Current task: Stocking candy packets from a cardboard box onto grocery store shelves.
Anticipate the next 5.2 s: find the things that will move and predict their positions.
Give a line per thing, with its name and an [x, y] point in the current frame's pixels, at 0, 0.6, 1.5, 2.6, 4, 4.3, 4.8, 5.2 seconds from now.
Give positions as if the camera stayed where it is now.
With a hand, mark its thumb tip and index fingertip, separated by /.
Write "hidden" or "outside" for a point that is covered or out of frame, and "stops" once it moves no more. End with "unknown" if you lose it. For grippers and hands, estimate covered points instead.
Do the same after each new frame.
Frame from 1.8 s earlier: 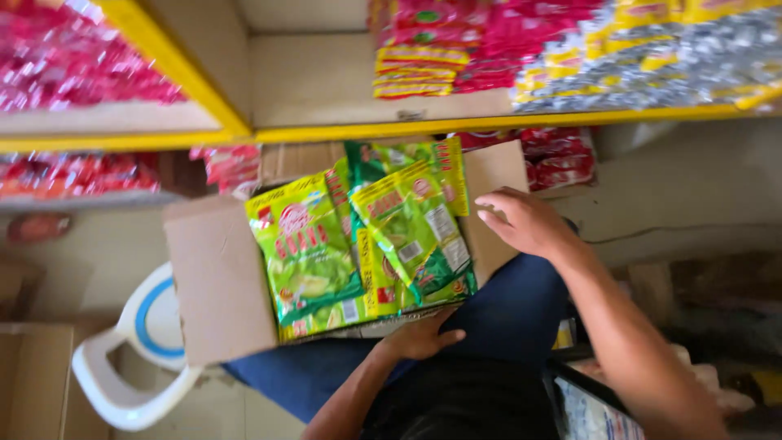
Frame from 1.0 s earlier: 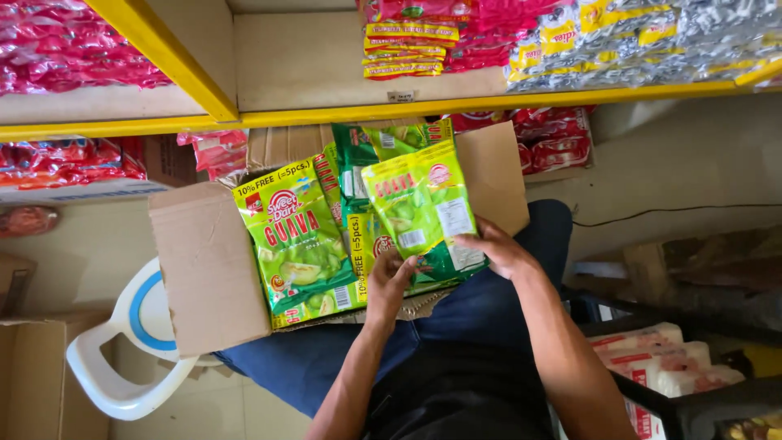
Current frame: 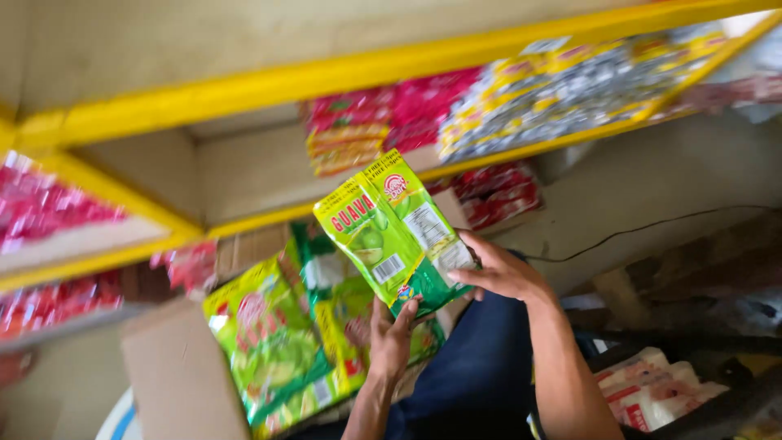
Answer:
green guava candy packet: [393, 238] outside outside outside outside stops
left hand: [413, 302]/[399, 278] [612, 20]/outside outside [610, 3]/outside [430, 248]/[431, 244] [402, 329]/[403, 323] [376, 320]/[373, 301] [380, 308]/[374, 294]
right hand: [454, 269]/[445, 235] [663, 1]/outside outside outside [466, 154]/[463, 140] [397, 248]/[396, 233] [394, 249]/[402, 223] [362, 236]/[367, 203]

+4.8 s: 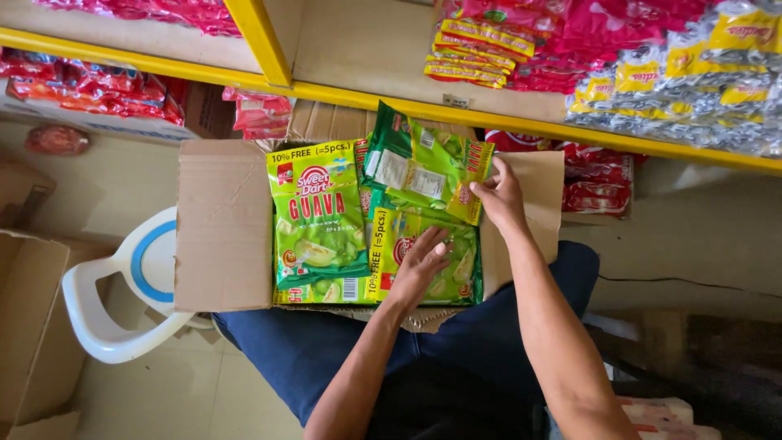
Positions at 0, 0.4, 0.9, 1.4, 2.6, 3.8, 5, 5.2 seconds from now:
green guava candy packet: [428, 167] [424, 164] [452, 224] [513, 209] outside outside hidden hidden
green guava candy packet: [422, 257] [422, 257] [422, 257] [422, 257] [422, 257] [422, 257] [422, 257] [437, 272]
left hand: [440, 247]/[437, 227] [447, 236]/[438, 221] [444, 250]/[447, 237] [517, 253]/[511, 217] outside outside [488, 269]/[491, 266] [473, 300]/[478, 298]
right hand: [473, 184]/[491, 160] [452, 156]/[476, 122] [486, 245]/[476, 230] [565, 249]/[560, 214] outside outside [507, 221]/[504, 207] [469, 246]/[474, 229]

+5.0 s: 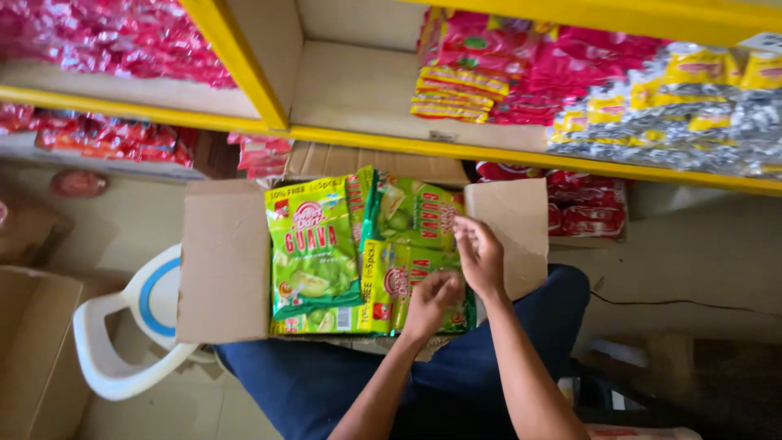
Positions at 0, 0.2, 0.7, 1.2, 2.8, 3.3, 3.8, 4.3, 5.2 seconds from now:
green guava candy packet: [415, 285] [384, 283] [354, 301] [397, 263] [360, 324] [382, 298] [407, 271] [458, 218] outside
left hand: [453, 278]/[458, 276] [442, 310]/[449, 309] [431, 323]/[439, 322] [421, 324]/[404, 334] [413, 330]/[407, 299] [419, 332]/[423, 319] [416, 325]/[414, 296] [446, 288]/[445, 256] outside
right hand: [464, 230]/[462, 218] [434, 256]/[437, 240] [417, 272]/[424, 253] [464, 261]/[465, 248] unknown

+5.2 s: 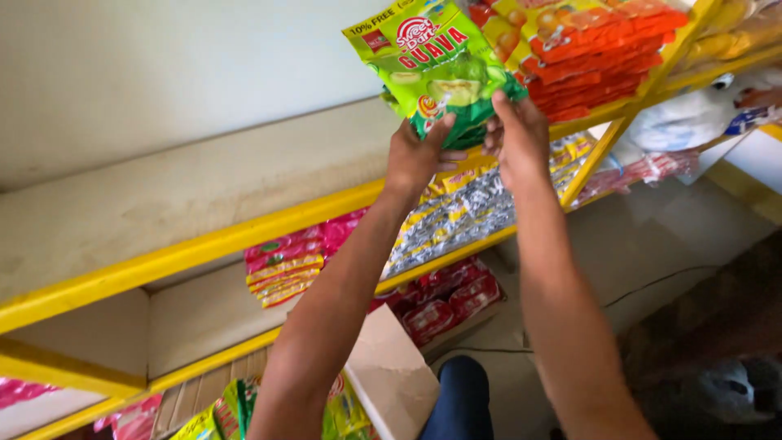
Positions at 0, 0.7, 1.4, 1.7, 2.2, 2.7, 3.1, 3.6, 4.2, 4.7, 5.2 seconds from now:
green guava candy packet: [434, 67] [449, 81] [441, 88] [436, 97] [448, 83] [436, 115] stops
green guava candy packet: [277, 391] [277, 391] [277, 391] [277, 391] [277, 391] [277, 391] [277, 391] [287, 398] outside [318, 422] [307, 402]
left hand: [449, 117]/[444, 109] [459, 114]/[458, 135] [460, 119]/[459, 139] [451, 118]/[455, 140] [404, 251]/[403, 255] [309, 350]/[316, 348] outside outside outside outside outside/[303, 439]
right hand: [501, 95]/[500, 96] [455, 62]/[456, 42] [439, 69]/[451, 71] [437, 80]/[444, 78] [428, 92]/[445, 71] [345, 173]/[339, 163] [302, 412]/[298, 399] [313, 412]/[313, 406] outside [341, 414]/[340, 398] [346, 400]/[343, 382]

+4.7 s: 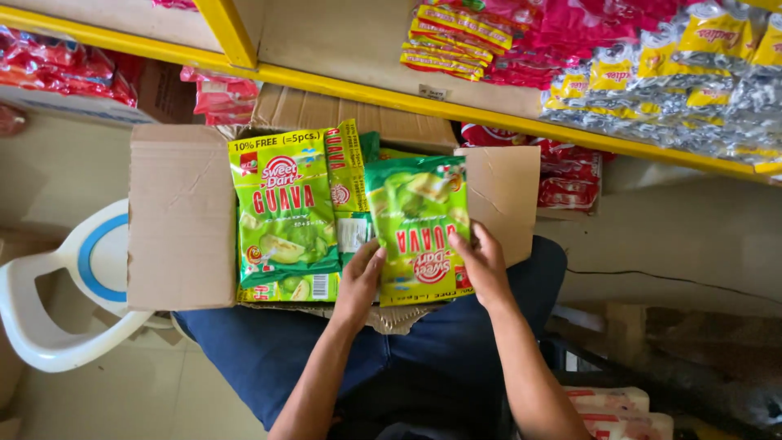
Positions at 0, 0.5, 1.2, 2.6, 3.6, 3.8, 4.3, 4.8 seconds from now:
green guava candy packet: [419, 229] [422, 205] [571, 138] outside hidden hidden hidden hidden
green guava candy packet: [285, 208] [285, 208] [285, 208] [285, 208] [285, 208] [285, 208] [285, 208] [304, 225]
left hand: [381, 252]/[386, 243] [402, 255]/[396, 233] [519, 209]/[517, 166] outside [499, 160]/[491, 153] [427, 202]/[422, 196] [364, 289]/[372, 293] [313, 296]/[337, 291]
right hand: [450, 237]/[448, 221] [465, 228]/[461, 209] [584, 246]/[570, 192] outside [520, 158]/[520, 147] [456, 188]/[456, 179] [330, 251]/[336, 240] [356, 250]/[358, 252]

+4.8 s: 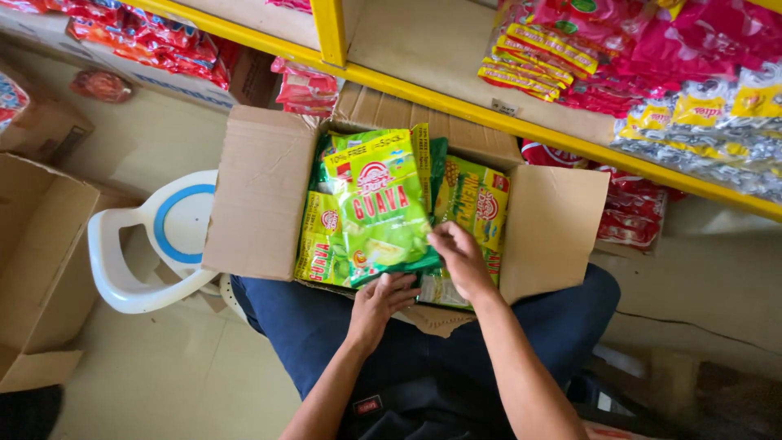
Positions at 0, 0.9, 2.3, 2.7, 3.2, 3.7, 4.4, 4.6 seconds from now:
green guava candy packet: [381, 210] [425, 226] outside outside outside outside outside outside
left hand: [386, 274]/[405, 274] [427, 278]/[419, 257] outside outside outside outside [691, 116]/[681, 121] [603, 144]/[597, 146]
right hand: [429, 238]/[430, 240] [479, 270]/[468, 258] outside outside outside outside outside [777, 70]/[781, 45]

